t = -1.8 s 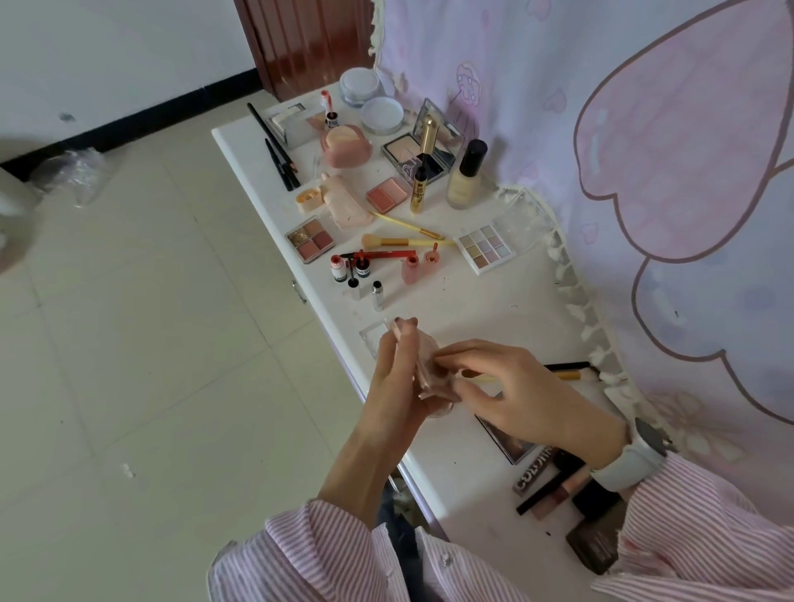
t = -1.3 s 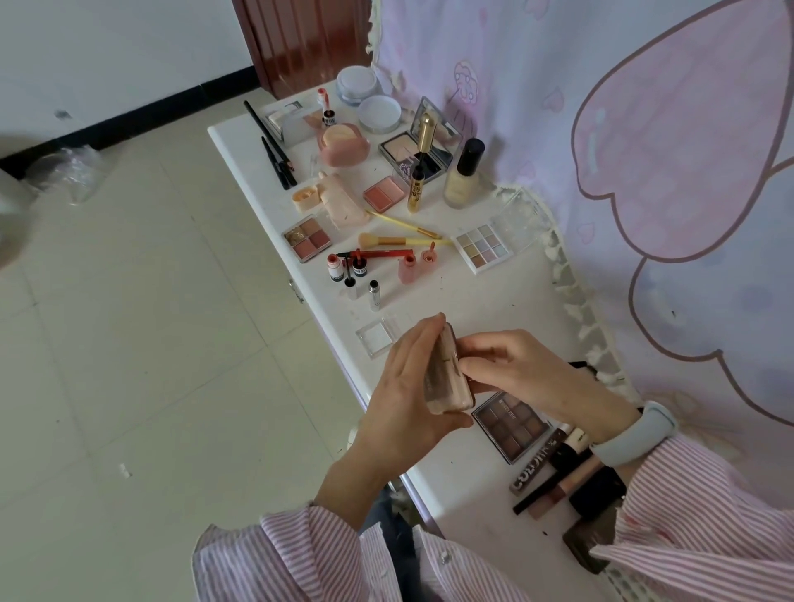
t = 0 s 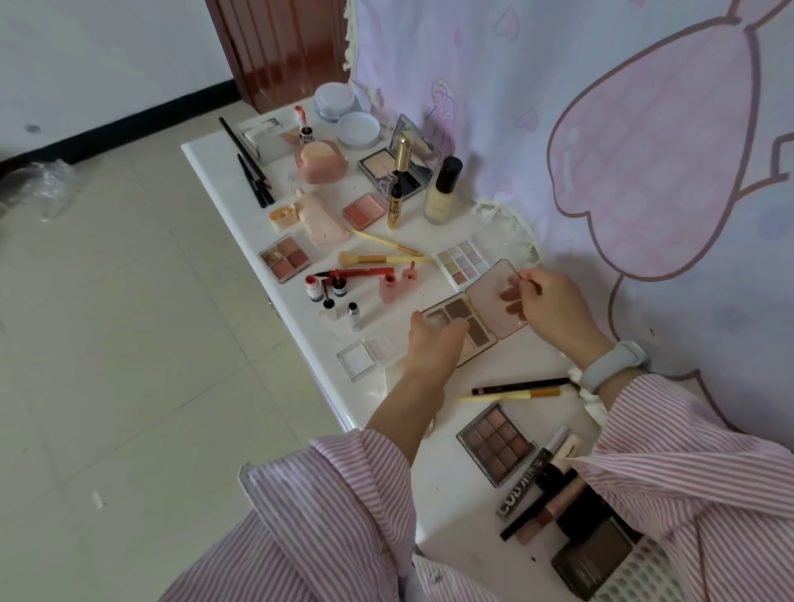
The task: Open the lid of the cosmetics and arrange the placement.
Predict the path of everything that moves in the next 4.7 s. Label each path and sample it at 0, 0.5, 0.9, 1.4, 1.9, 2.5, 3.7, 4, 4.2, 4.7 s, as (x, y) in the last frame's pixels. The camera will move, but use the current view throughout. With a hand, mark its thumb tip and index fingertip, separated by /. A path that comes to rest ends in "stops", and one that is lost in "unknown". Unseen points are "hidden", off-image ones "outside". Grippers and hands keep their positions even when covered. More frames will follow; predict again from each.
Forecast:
slim black makeup pen: (521, 386) (521, 386) (521, 386) (501, 385) (523, 380) (543, 409) hidden outside (544, 514) (483, 380)
short black pen cap: hidden hidden hidden hidden hidden hidden outside outside (337, 587) (444, 469)
yellow-handled makeup brush: (521, 395) (521, 395) (521, 395) (498, 387) (500, 376) (514, 406) stops
left hand: (464, 321)/(430, 314) (469, 324)/(433, 298) (433, 377)/(437, 354) (409, 408)/(412, 384) (403, 421)/(416, 409) (380, 441)/(393, 423) outside outside (339, 554)/(336, 553) (441, 466)/(444, 461)
right hand: (521, 276)/(503, 282) (534, 286)/(528, 270) (513, 376)/(497, 358) (524, 371)/(502, 361) (530, 392)/(522, 381) (543, 372)/(537, 366) outside (583, 554)/(574, 579) (548, 490)/(522, 470) (516, 367)/(504, 361)

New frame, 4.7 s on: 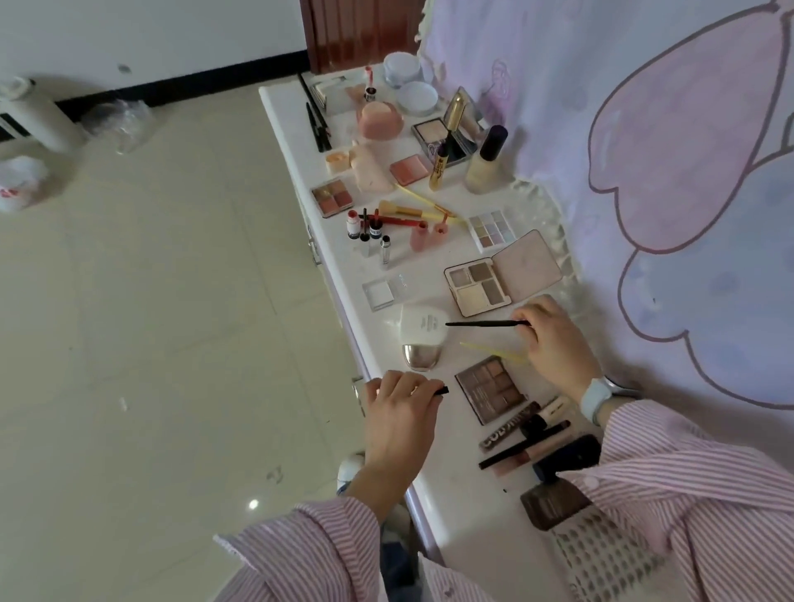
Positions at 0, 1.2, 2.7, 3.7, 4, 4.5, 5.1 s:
short black pen cap: (440, 391) (509, 332) (499, 333) stops
yellow-handled makeup brush: (502, 354) (519, 361) (507, 338) stops
dark nine-pan eyeshadow palette: (490, 389) (490, 389) (483, 383) (450, 398) (456, 410) (477, 386) (483, 380)
left hand: (437, 391)/(441, 391) (500, 324)/(503, 323) (428, 402)/(438, 395) (443, 367)/(453, 381) (452, 378)/(450, 388) (450, 382)/(458, 385) (436, 444)/(439, 409)
right hand: (522, 325)/(512, 319) (536, 386)/(531, 367) (467, 403)/(491, 343) (472, 419)/(456, 398) (467, 425)/(457, 408) (538, 369)/(530, 361) (521, 427)/(514, 422)

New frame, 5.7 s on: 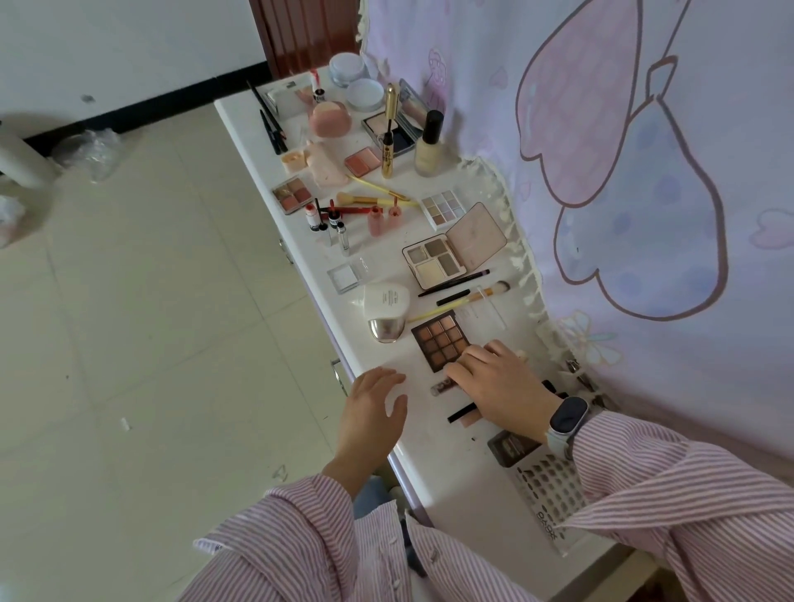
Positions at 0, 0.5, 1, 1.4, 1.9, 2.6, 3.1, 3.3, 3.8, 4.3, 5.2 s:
mauve lip gloss with silver cap: (444, 386) (412, 388) (405, 382) (409, 383) (408, 388) (408, 389) (399, 377) (407, 378) (408, 329) (378, 333) (398, 343)
left hand: (401, 390)/(403, 368) (380, 389)/(379, 381) (360, 388)/(364, 398) (370, 389)/(375, 388) (381, 390)/(381, 385) (384, 396)/(386, 387) (375, 388)/(379, 380) (386, 394)/(391, 384) (391, 363)/(391, 350) (394, 358)/(392, 347) (396, 364)/(390, 355)
right hand: (479, 371)/(459, 375) (444, 365)/(444, 378) (444, 335)/(434, 356) (448, 342)/(436, 355) (444, 354)/(441, 370) (441, 345)/(442, 366) (462, 328)/(455, 334) (465, 318)/(461, 324) (464, 357)/(454, 345) (456, 419)/(460, 393) (457, 410)/(460, 388)

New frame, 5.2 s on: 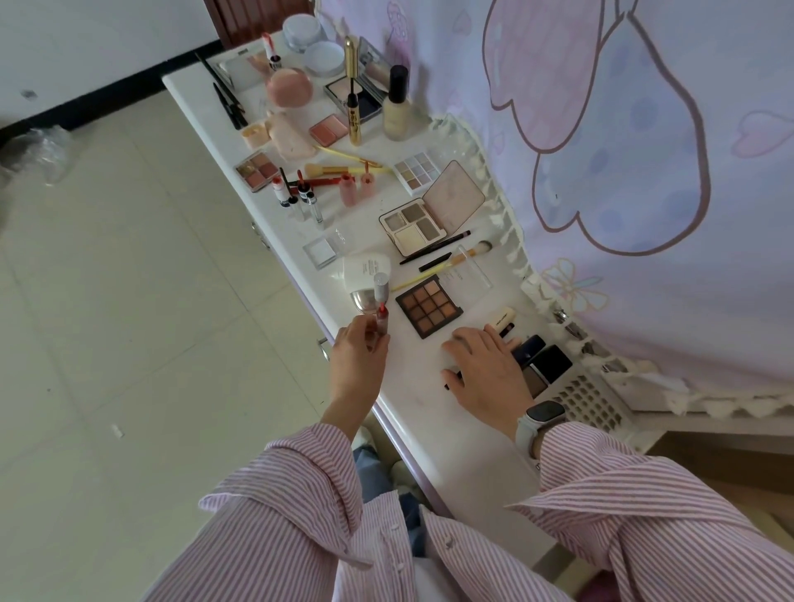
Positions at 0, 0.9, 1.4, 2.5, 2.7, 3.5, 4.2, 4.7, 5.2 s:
cream lip tint tube: (501, 319) (466, 348) (443, 368) (408, 385) (402, 380) (397, 387) (375, 372) (384, 354) (387, 351)
black lip tint applicator cap: hidden (476, 339) (472, 356) (432, 378) (428, 368) (421, 376) (461, 344) (425, 343) (415, 346)
left hand: (383, 335)/(377, 326) (388, 389)/(373, 361) (428, 389)/(409, 357) (386, 372)/(391, 408) (382, 368)/(390, 404) (404, 390)/(399, 369) (381, 373)/(377, 366) (391, 354)/(384, 343) (392, 362)/(372, 339)
right hand: (449, 374)/(450, 353) (497, 340)/(476, 320) (454, 365)/(454, 356) (428, 352)/(421, 365) (424, 371)/(419, 360) (418, 359)/(417, 366) (467, 350)/(449, 343) (417, 351)/(422, 332) (426, 351)/(430, 330)

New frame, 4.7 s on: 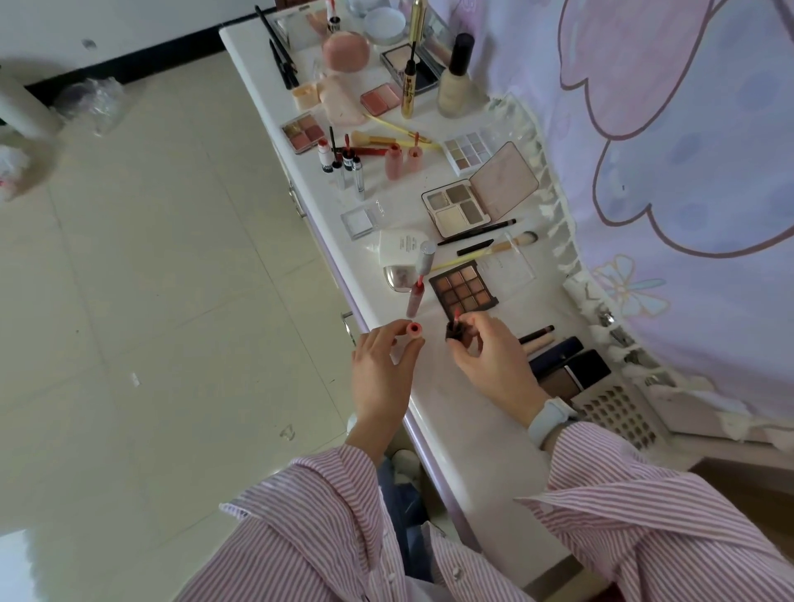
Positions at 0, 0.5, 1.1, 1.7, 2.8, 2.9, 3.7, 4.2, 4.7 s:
black eyeliner pencil: (533, 335) (533, 335) (503, 349) (484, 360) (365, 448) (357, 449) (456, 410) (483, 379) (489, 385)
black eyeliner cap: hidden hidden hidden hidden hidden hidden (495, 355) (477, 349) (477, 349)
peach lip gloss tube: (538, 343) (538, 343) (538, 343) (538, 343) (538, 343) (538, 343) hidden hidden (515, 338)
left hand: (419, 335)/(413, 323) (418, 344)/(401, 318) (428, 374)/(387, 335) (454, 376)/(445, 354) (386, 429)/(370, 454) (386, 428)/(353, 463) (431, 407)/(437, 399) (456, 384)/(449, 376) (450, 380)/(447, 377)
right hand: (446, 336)/(454, 317) (455, 337)/(462, 317) (491, 353)/(483, 360) (513, 330)/(507, 317) (422, 415)/(398, 423) (423, 413)/(398, 421) (508, 349)/(501, 346) (515, 325)/(498, 323) (523, 335)/(511, 330)

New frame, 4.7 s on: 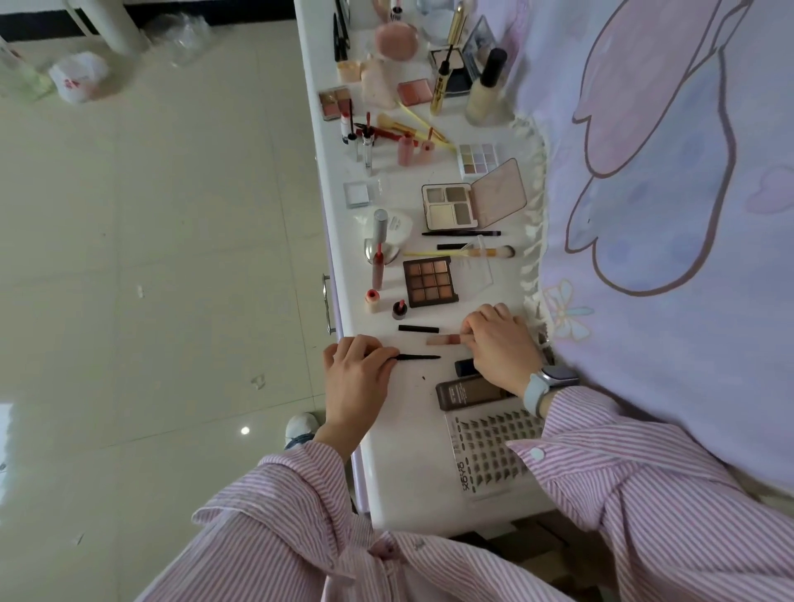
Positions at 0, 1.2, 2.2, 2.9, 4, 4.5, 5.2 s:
black eyeliner pencil: (409, 357) (387, 353) stops
peach lip gloss tube: (464, 338) (423, 386) (433, 376) (442, 354) (409, 336) stops
peach lip gloss applicator cap: (437, 340) (395, 391) (385, 390) (354, 363) (385, 339) stops
left hand: (390, 354)/(391, 353) (386, 376)/(383, 407) (364, 383)/(371, 399) (361, 371)/(362, 365) (384, 348)/(381, 342) (381, 380)/(368, 361) (399, 407)/(386, 383)
right hand: (470, 335)/(462, 328) (425, 380)/(417, 383) (441, 368)/(430, 365) (433, 353)/(431, 361) (403, 336)/(404, 324) (450, 374)/(448, 355) (475, 409)/(466, 374)

